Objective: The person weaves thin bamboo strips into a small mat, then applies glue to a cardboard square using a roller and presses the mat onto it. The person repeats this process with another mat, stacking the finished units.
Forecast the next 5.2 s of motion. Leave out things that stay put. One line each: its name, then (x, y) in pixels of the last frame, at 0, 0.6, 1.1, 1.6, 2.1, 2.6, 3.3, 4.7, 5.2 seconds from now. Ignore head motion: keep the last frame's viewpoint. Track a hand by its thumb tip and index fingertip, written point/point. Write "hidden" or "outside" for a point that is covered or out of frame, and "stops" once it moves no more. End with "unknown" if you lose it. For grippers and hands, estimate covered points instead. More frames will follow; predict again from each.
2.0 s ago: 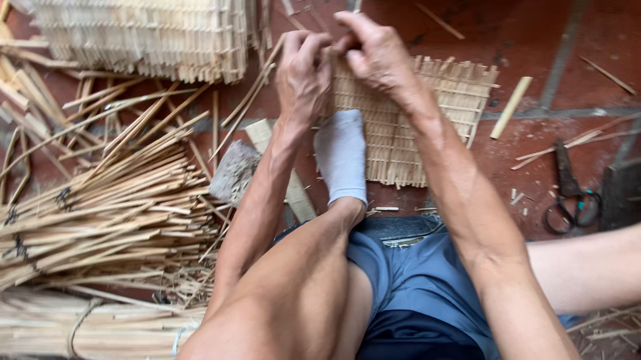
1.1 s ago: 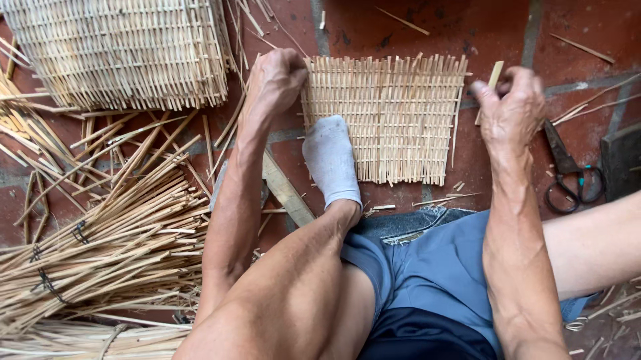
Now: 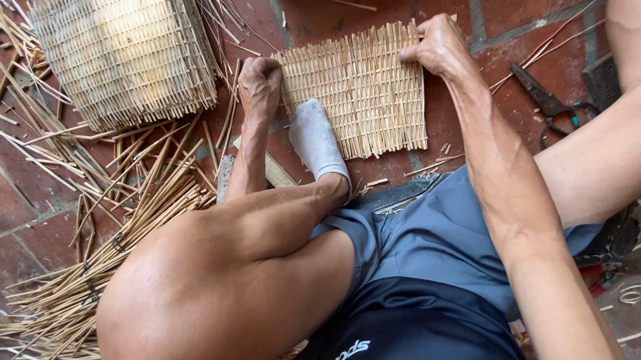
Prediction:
small woven bamboo mat: (355, 92) (365, 92) (373, 105) (374, 104) (365, 105) (367, 96) (361, 101) (360, 93) (363, 92)
short flat bamboo stick: (453, 19) (446, 36) (303, 27) (300, 24) (338, 40) (448, 46) hidden hidden (459, 35)
left hand: (278, 60)/(279, 58) (281, 58)/(288, 57) (287, 76)/(290, 77) (288, 79)/(292, 79) (286, 83)/(285, 82) (380, 98)/(372, 57) (391, 118)/(378, 75) (276, 73)/(276, 75) (274, 77)/(265, 71)
right hand: (393, 56)/(416, 26) (452, 18)/(449, 5) (317, 22)/(318, 21) (316, 18)/(317, 22) (349, 46)/(354, 48) (450, 58)/(451, 36) (429, 28)/(431, 36) (433, 29)/(440, 11) (440, 55)/(441, 49)

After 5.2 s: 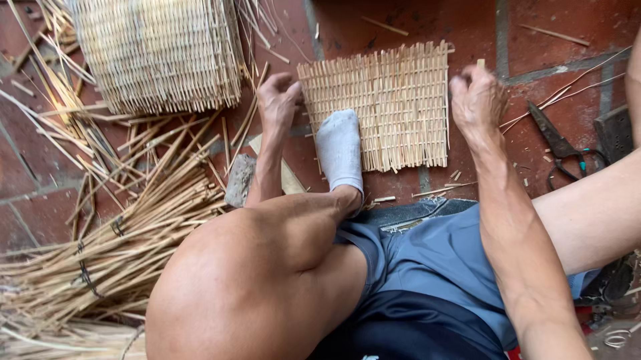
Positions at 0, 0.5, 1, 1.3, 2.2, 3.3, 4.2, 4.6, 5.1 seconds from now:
small woven bamboo mat: (379, 108) (380, 88) (387, 89) (390, 86) (396, 90) (385, 87) (379, 92) (382, 87) (388, 93)
short flat bamboo stick: (481, 67) (478, 63) (483, 63) (486, 80) (380, 160) (425, 143) hidden hidden hidden
left hand: (296, 82)/(287, 75) (302, 80)/(301, 71) (321, 107)/(317, 90) (315, 134)/(317, 117) (359, 113)/(353, 74) (394, 139)/(400, 90) (386, 144)/(392, 100) (384, 140)/(388, 100) (322, 114)/(320, 93)
right hand: (458, 83)/(460, 77) (458, 80)/(459, 76) (467, 83)/(465, 84) (381, 114)/(390, 124) (389, 161)/(393, 166) (432, 160)/(435, 166) (434, 108)/(441, 122) (438, 104)/(449, 109) (469, 83)/(466, 73)

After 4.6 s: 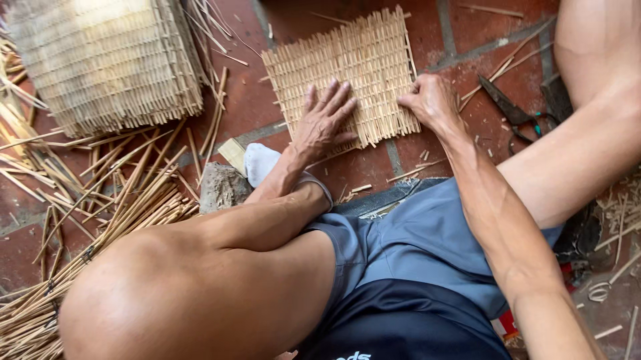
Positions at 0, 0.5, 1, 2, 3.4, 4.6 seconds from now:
small woven bamboo mat: (344, 82) (350, 87) (350, 94) stops
left hand: (354, 134)/(352, 95) (291, 116)/(286, 96) (283, 135)/(276, 117) (286, 160)/(279, 145) (279, 138)/(276, 124) (292, 133)/(288, 120)
right hand: (401, 93)/(411, 96) (426, 69)/(422, 60) outside outside outside outside

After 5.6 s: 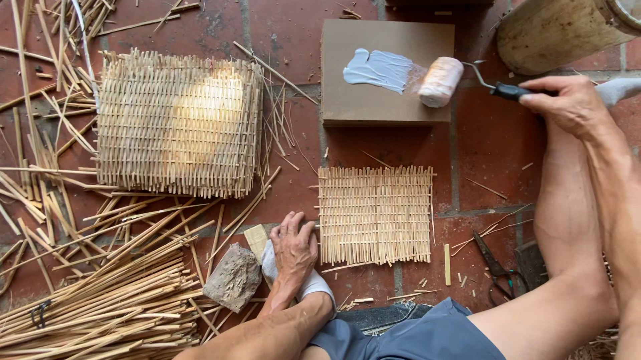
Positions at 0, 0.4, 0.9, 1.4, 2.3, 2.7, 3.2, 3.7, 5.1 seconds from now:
glue roller with black handle: (463, 82) (373, 35) (382, 29) (463, 87) (388, 91) (357, 56) (366, 98) (405, 96) (453, 56)
right hand: (521, 97)/(520, 86) (429, 41)/(430, 25) (437, 33)/(439, 17) (482, 136)/(487, 124) (385, 142)/(388, 134) (359, 107)/(364, 108) (403, 137)/(407, 123) (455, 110)/(454, 90) (501, 55)/(499, 44)

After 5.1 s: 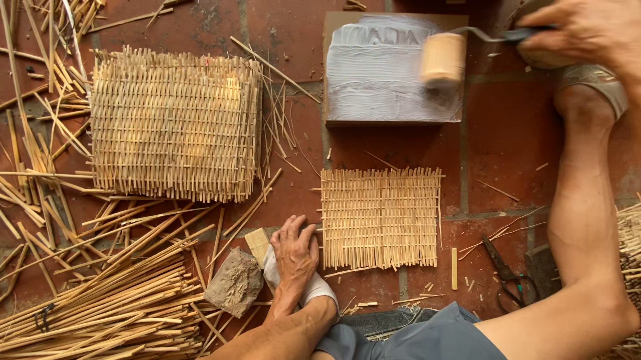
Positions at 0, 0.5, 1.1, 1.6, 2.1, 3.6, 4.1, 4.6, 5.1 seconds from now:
glue roller with black handle: (465, 48) (406, 21) (464, 17) (431, 10) (424, 38) (458, 80) (403, 98) (483, 119) (477, 42)
right hand: (518, 46)/(515, 34) (459, 25)/(467, 1) (528, 13)/(529, 4) (479, 6)/outside (476, 40)/(480, 27) (522, 93)/(523, 74) (464, 105)/(461, 83) (501, 187)/(505, 168) (468, 90)/(474, 75)

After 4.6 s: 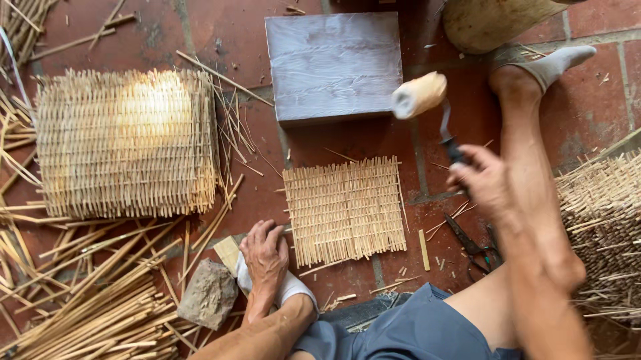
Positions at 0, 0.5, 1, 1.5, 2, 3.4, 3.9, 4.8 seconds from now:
glue roller with black handle: (431, 106) (413, 36) (576, 43) hidden hidden hidden hidden hidden
cardboard sheet: (335, 66) (335, 66) (335, 66) (335, 66) (335, 66) (339, 91) (331, 88) (347, 189)
left hand: (280, 239)/(279, 227) (278, 240)/(276, 229) (274, 238)/(272, 228) (278, 234)/(281, 223) (273, 223)/(279, 210) (248, 49)/(257, 75) (214, 59)/(243, 68) (279, 189)/(274, 181)
right hand: (456, 167)/(457, 149) (412, 81)/(416, 67) (566, 47)/(559, 49) (500, 148)/(506, 132) (397, 184)/(398, 169) unknown

